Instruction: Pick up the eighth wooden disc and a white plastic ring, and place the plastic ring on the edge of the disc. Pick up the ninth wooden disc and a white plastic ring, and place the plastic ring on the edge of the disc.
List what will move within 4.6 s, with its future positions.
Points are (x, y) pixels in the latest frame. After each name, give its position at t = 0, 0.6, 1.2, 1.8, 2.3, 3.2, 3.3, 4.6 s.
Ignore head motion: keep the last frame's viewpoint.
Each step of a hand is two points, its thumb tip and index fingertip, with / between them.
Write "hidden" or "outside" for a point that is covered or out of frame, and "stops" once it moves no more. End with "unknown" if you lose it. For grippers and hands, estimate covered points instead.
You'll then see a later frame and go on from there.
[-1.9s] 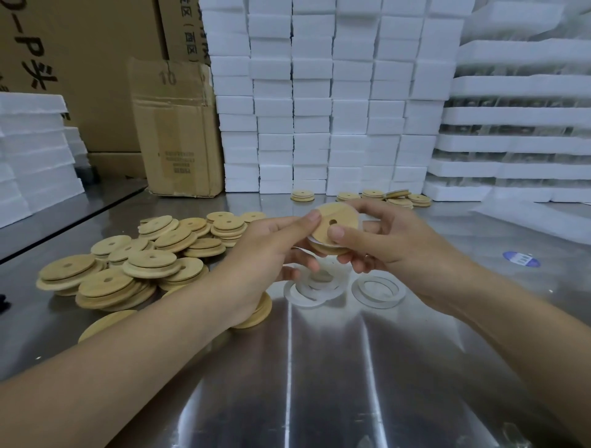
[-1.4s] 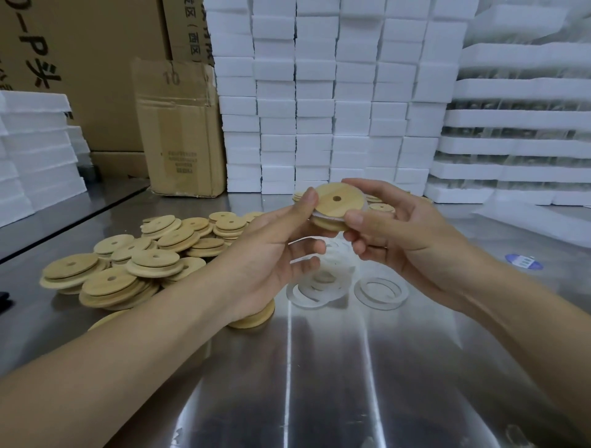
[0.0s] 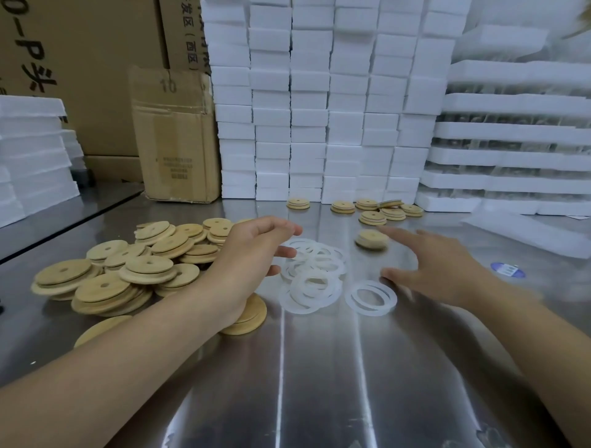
round wooden disc with hole: (372, 241) (307, 212) stops
round wooden disc with hole: hidden hidden (252, 254) (307, 245) (342, 269) (326, 271) stops
white plastic ring: (371, 296) (371, 296) (369, 298) (341, 267) (338, 267) (324, 270) (323, 270) (321, 274)
left hand: (289, 223)/(305, 227) (245, 252)/(248, 240) (258, 257)/(252, 246) (312, 261)/(307, 229) (335, 263)/(342, 258) (319, 266)/(326, 243) (320, 267)/(325, 245) (311, 270)/(304, 266)
right hand: (379, 268)/(377, 226) (376, 267)/(370, 241) (366, 287)/(363, 278) (350, 247)/(348, 246) (342, 244)/(339, 247) (334, 248)/(337, 254) (334, 250)/(338, 257) (342, 261)/(345, 268)

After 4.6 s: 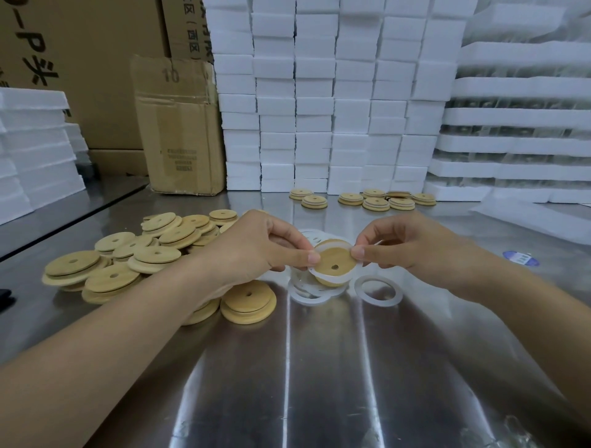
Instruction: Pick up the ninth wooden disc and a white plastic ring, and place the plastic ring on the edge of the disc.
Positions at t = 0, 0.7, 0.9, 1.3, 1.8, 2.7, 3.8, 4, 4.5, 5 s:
left hand: (320, 259)/(314, 255) (317, 261)/(312, 256) (311, 277)/(308, 269) (323, 252)/(310, 262) (316, 268)/(310, 268) (310, 268)/(304, 270) (313, 272)/(305, 274) (318, 272)/(307, 274) (322, 272)/(311, 275) (315, 279)/(305, 283)
right hand: (353, 250)/(355, 256) (352, 253)/(356, 259) (356, 263)/(362, 264) (353, 262)/(360, 262) (358, 270)/(364, 273) (352, 265)/(357, 271) (346, 265)/(359, 274) (348, 269)/(363, 276) (353, 274)/(365, 282) (354, 282)/(366, 284)

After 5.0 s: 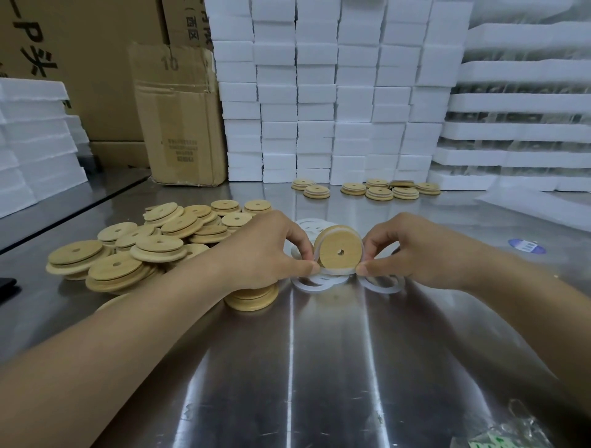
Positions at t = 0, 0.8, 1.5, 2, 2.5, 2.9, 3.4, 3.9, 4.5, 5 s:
round wooden disc with hole: (339, 249) (339, 249) (338, 235) (338, 220) (342, 211) (346, 201) (340, 206) (341, 216) (381, 238) (345, 189)
white plastic ring: (338, 253) (338, 252) (337, 239) (338, 231) (342, 221) (346, 208) (341, 214) (338, 227) hidden hidden
left hand: (318, 267)/(307, 271) (317, 266)/(305, 267) (324, 251)/(315, 256) (333, 227)/(325, 237) (326, 217)/(327, 219) (328, 196)/(329, 197) (329, 217)/(315, 209) (332, 230)/(325, 200) (314, 219)/(321, 206) (283, 206)/(294, 203)
right hand: (357, 270)/(369, 272) (357, 271)/(366, 272) (353, 248)/(364, 257) (355, 228)/(359, 240) (371, 223)/(367, 226) (373, 214)/(381, 221) (364, 219)/(361, 217) (348, 238)/(346, 202) (375, 246)/(396, 227) (365, 252)/(368, 220)

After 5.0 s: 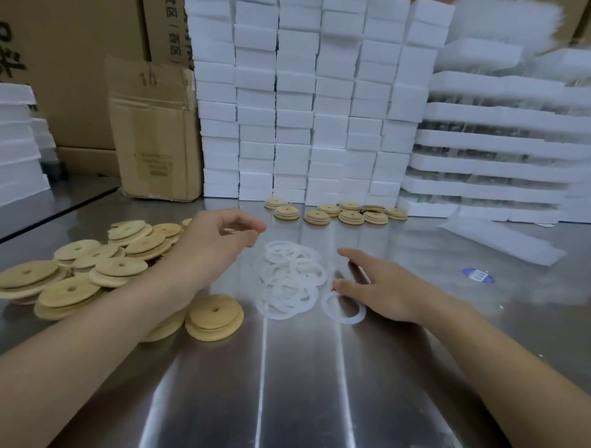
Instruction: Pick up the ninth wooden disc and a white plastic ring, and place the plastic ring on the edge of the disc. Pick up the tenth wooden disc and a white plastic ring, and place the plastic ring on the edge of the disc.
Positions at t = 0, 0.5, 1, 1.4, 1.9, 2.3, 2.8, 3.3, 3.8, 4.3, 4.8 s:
round wooden disc with hole: (211, 247) (221, 251) (230, 255) (246, 244) (289, 244) (301, 260) (310, 278) (312, 285) stops
white plastic ring: (344, 308) (344, 308) (344, 313) (344, 314) (345, 322) (316, 283) (311, 275) (311, 283) stops
left hand: (253, 232)/(264, 230) (230, 249)/(233, 243) (240, 260)/(232, 247) (257, 261)/(253, 227) (303, 262)/(289, 217) (297, 239)/(312, 237) (308, 278)/(327, 247) (311, 271)/(300, 265) (302, 278)/(287, 278) (298, 278)/(286, 278) (296, 284)/(289, 277)
right hand: (332, 279)/(336, 245) (337, 271)/(331, 272) (344, 295)/(349, 299) (347, 300)/(349, 297) (339, 308)/(344, 308) (324, 272)/(326, 259) (323, 264)/(325, 255) (325, 270)/(326, 263) (325, 273)/(326, 266) (325, 271)/(326, 266) (323, 268)/(325, 267)

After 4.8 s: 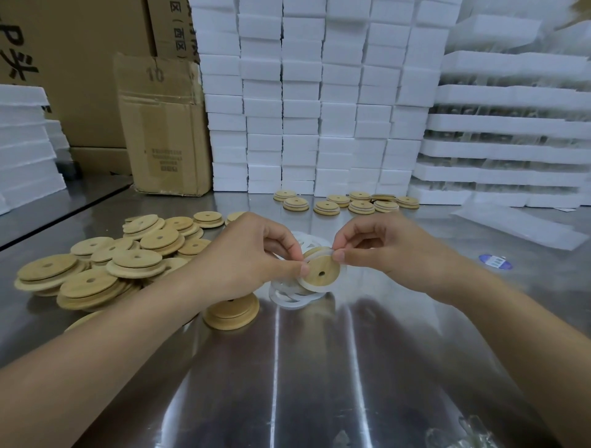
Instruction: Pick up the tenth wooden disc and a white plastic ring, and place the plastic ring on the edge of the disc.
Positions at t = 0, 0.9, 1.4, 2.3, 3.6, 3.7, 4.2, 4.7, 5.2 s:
left hand: (308, 272)/(301, 265) (307, 270)/(293, 273) (302, 277)/(291, 278) (300, 272)/(291, 280) (302, 275)/(286, 280) (301, 278)/(286, 281) (297, 282)/(287, 282) (294, 283)/(289, 283) (304, 279)/(292, 283)
right hand: (334, 256)/(337, 254) (338, 263)/(342, 264) (338, 268)/(343, 273) (335, 267)/(344, 279) (328, 275)/(339, 278) (329, 276)/(340, 279) (335, 283)/(344, 285) (334, 284)/(344, 285) (329, 279)/(336, 284)

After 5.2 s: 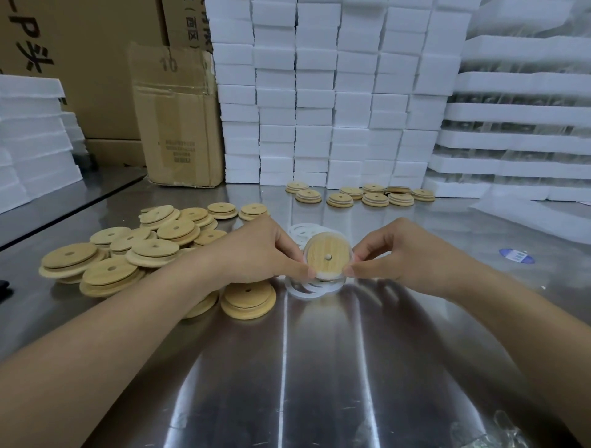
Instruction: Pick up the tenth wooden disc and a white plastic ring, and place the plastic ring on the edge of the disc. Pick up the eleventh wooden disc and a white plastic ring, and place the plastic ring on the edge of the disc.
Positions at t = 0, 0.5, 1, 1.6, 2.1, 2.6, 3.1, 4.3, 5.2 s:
round wooden disc with hole: (328, 256) (326, 256) (327, 255) (330, 255) (330, 255) (332, 257) (332, 257) (388, 246) (338, 206)
left hand: (320, 271)/(308, 274) (323, 270)/(307, 276) (320, 273)/(305, 279) (312, 275)/(304, 279) (312, 277)/(309, 278) (316, 276)/(309, 278) (321, 274)/(312, 259) (313, 231)/(317, 219) (270, 236)/(277, 223)
right hand: (346, 271)/(353, 276) (340, 270)/(355, 283) (334, 261)/(358, 282) (341, 277)/(358, 282) (343, 281)/(361, 282) (345, 277)/(357, 284) (344, 278)/(359, 283) (377, 243)/(389, 223) (380, 250)/(361, 234)

